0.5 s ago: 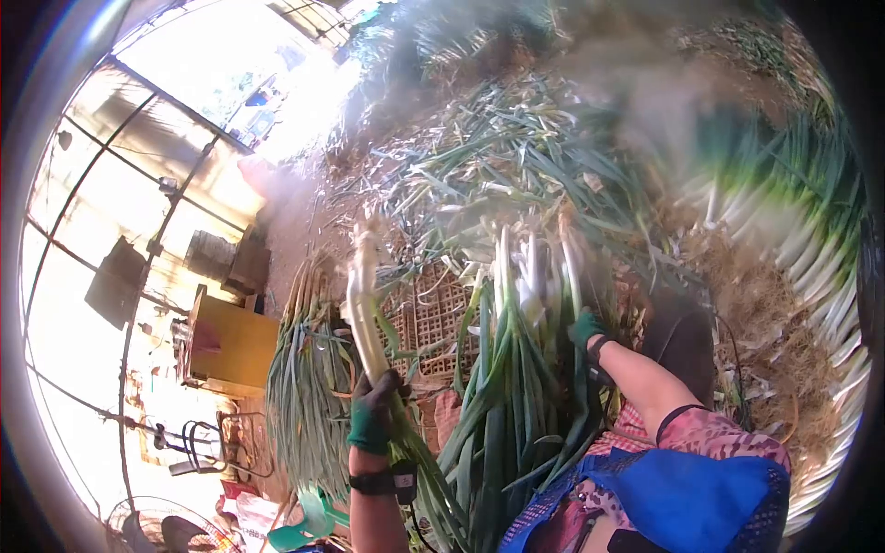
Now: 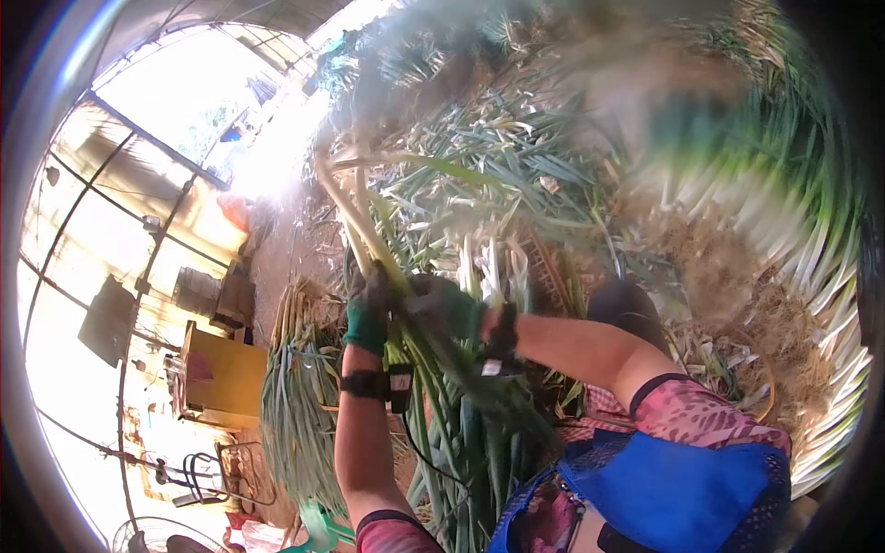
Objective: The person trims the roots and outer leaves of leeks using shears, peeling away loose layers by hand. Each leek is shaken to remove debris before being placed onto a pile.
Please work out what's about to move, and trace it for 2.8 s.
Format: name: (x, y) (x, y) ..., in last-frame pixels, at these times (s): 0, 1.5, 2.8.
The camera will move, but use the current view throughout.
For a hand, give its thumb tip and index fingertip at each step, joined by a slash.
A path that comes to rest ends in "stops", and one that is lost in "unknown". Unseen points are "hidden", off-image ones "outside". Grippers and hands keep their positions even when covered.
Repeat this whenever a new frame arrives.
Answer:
bunch of leeks: (379, 293) (432, 352) (458, 369)
left hand: (371, 267)/(377, 266) (440, 384)/(439, 365) (470, 395)/(453, 356)
right hand: (408, 300)/(407, 291) (496, 212)/(498, 219) (559, 215)/(549, 208)

